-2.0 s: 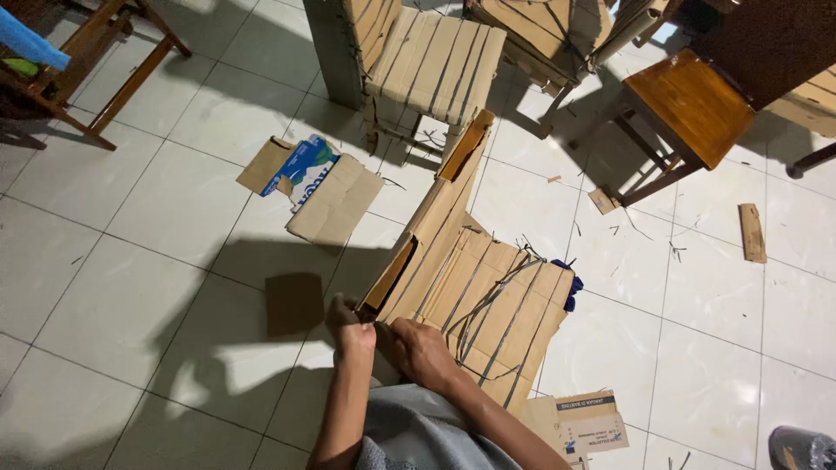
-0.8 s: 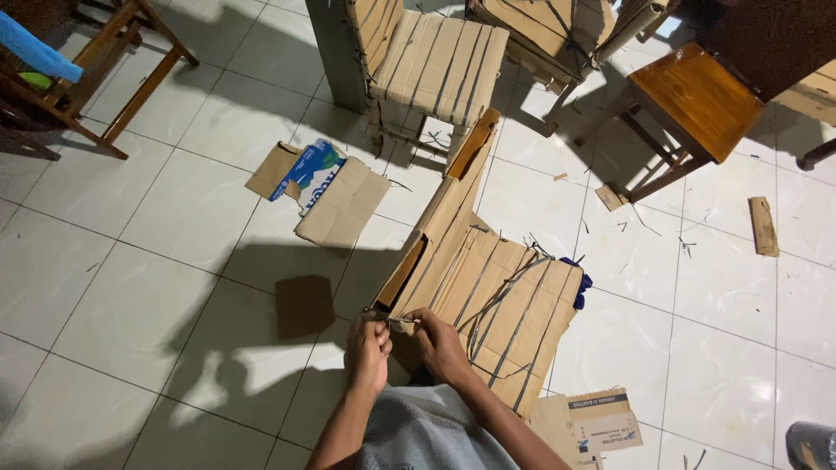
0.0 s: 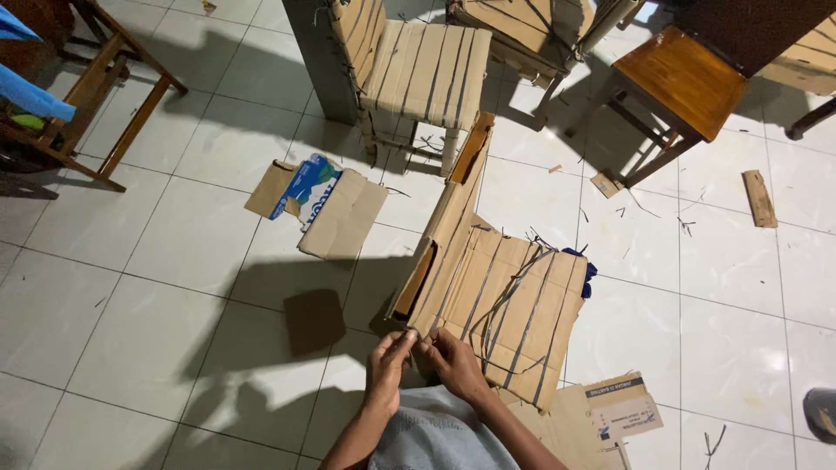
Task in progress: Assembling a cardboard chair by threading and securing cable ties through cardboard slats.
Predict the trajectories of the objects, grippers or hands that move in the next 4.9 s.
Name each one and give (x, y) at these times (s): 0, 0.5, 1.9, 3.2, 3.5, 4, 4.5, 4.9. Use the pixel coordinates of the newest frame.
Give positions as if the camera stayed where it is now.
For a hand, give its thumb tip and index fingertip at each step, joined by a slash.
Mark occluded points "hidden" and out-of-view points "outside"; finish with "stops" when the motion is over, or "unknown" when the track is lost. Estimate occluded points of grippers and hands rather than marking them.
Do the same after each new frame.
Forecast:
left hand: (408, 337)/(416, 338) (408, 342)/(419, 343) (397, 352)/(400, 346) (413, 323)/(414, 316) (412, 323)/(415, 319) (410, 323)/(416, 322) stops
right hand: (423, 347)/(426, 353) (415, 356)/(412, 355) (414, 350)/(413, 336) (415, 338)/(415, 329) (420, 335)/(420, 324) (415, 339)/(416, 332) stops

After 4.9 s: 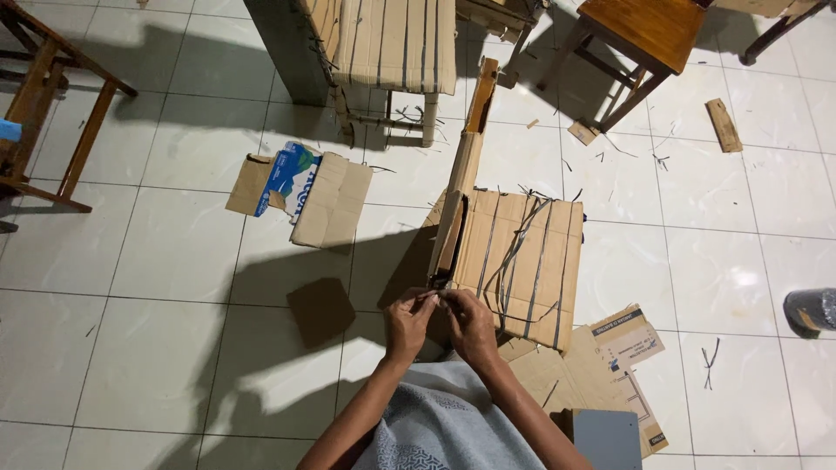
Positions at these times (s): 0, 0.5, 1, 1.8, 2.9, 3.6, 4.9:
left hand: (436, 297)/(436, 290) (439, 298)/(436, 292) (430, 303)/(434, 297) (441, 290)/(439, 286) (437, 287)/(438, 289) (450, 296)/(448, 298) (457, 307)/(456, 313)
right hand: (448, 310)/(441, 297) (444, 304)/(439, 296) (440, 293)/(444, 292) (447, 289)/(443, 302) (452, 315)/(452, 321) (457, 314)/(450, 315) (456, 330)/(452, 328)

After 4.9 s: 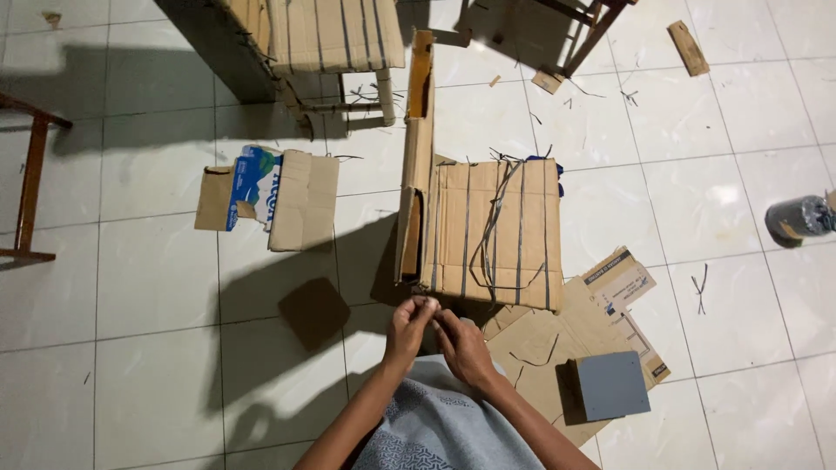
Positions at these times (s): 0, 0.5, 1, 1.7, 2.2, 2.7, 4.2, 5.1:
dark plastic tie strap: (426, 235) (424, 192) stops
dark plastic tie strap: (491, 219) (491, 219) (491, 219) (503, 226) (478, 256) (529, 269) (511, 206) (424, 68)
left hand: (435, 301)/(436, 306) (424, 338)/(420, 339) (415, 362)/(415, 362) (428, 375)/(425, 380) (469, 291)/(465, 285) (457, 271)/(456, 272) (445, 262)/(454, 276) (369, 91)/(375, 98)
right hand: (437, 325)/(433, 322) (478, 326)/(478, 325) (499, 258)/(500, 253) (499, 232)/(503, 223) (488, 270)/(483, 270) (553, 223)/(540, 225) (589, 155)/(576, 166) (469, 117)/(464, 105)

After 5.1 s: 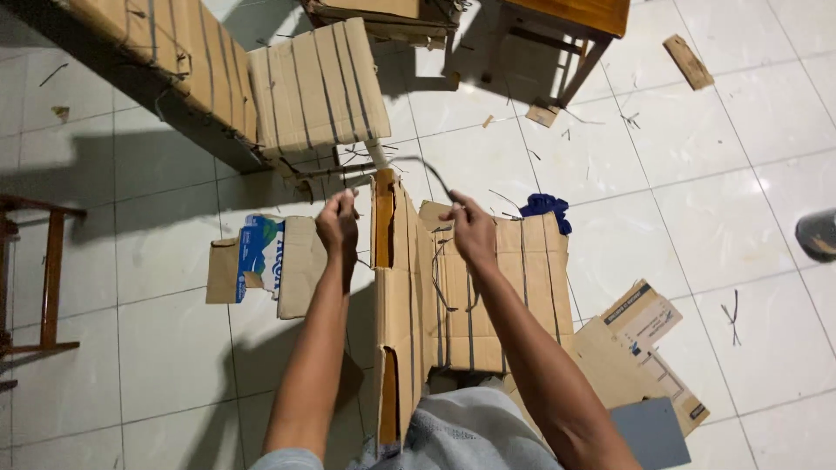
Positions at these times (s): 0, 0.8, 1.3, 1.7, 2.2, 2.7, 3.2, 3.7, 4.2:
dark plastic tie strap: (402, 159) (420, 262) (421, 290) (434, 294) (436, 299) (437, 305) stops
left hand: (348, 191)/(355, 194) (370, 293)/(375, 302) (379, 422)/(380, 410) (408, 394)/(412, 391) (423, 385)/(426, 383) (433, 395)/(436, 394) (433, 404)/(436, 403) (429, 412)/(431, 404) (430, 400)/(432, 396)
right hand: (455, 209)/(449, 195) (433, 288)/(425, 273) (433, 345)/(425, 331) (444, 381)/(438, 377) (437, 408)/(440, 416) (436, 422)/(438, 428) (450, 407)/(448, 401) (438, 403)/(442, 399) (453, 428)/(450, 418)

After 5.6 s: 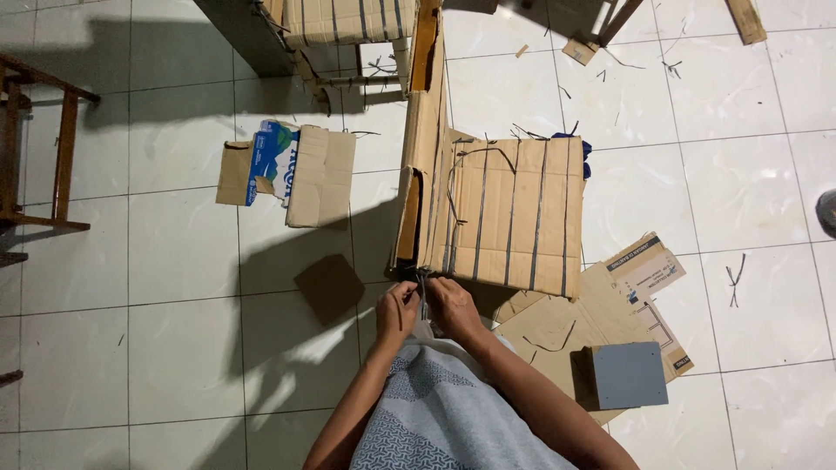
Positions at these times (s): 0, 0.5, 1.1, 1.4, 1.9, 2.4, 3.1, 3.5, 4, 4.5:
left hand: (414, 293)/(418, 289) (416, 284)/(418, 287) (421, 266)/(413, 268) (417, 273)/(421, 274) (420, 292)/(420, 280) (417, 286)/(420, 285) (406, 278)/(405, 288) (415, 281)/(420, 283) stops
right hand: (430, 293)/(427, 286) (432, 289)/(430, 287) (431, 278)/(431, 281) (430, 280)/(434, 275) (434, 297)/(430, 285) (432, 281)/(437, 276) (448, 258)/(446, 257) (438, 272)/(436, 282) (434, 265)/(434, 274) (435, 268)/(436, 280)

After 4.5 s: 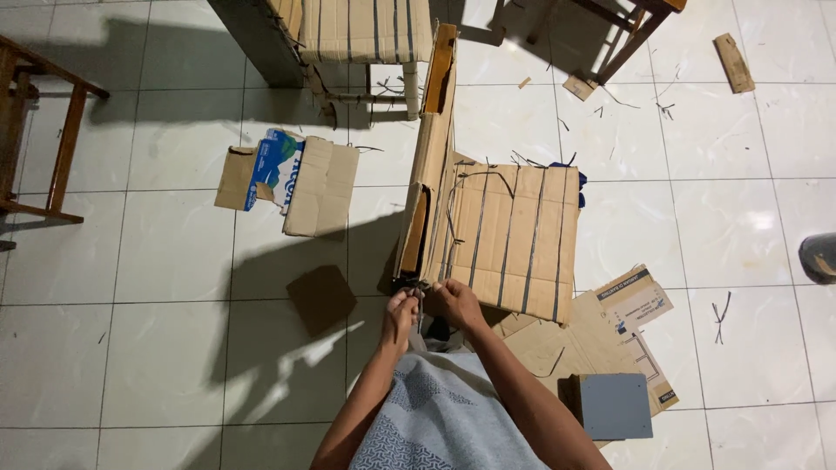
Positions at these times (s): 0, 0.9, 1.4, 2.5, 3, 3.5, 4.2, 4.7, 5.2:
left hand: (416, 301)/(422, 300) (428, 302)/(431, 299) (426, 304)/(433, 300) (414, 303)/(419, 298) (413, 285)/(411, 286) (420, 285)/(421, 283) (423, 285)/(418, 283) (417, 284)/(403, 285) (418, 292)/(416, 287)
right hand: (435, 286)/(435, 298) (440, 290)/(440, 289) (429, 290)/(433, 290) (432, 300)/(432, 293) (427, 303)/(431, 296) (426, 306)/(429, 298) (429, 291)/(430, 284) (425, 302)/(431, 293) (424, 306)/(431, 294)

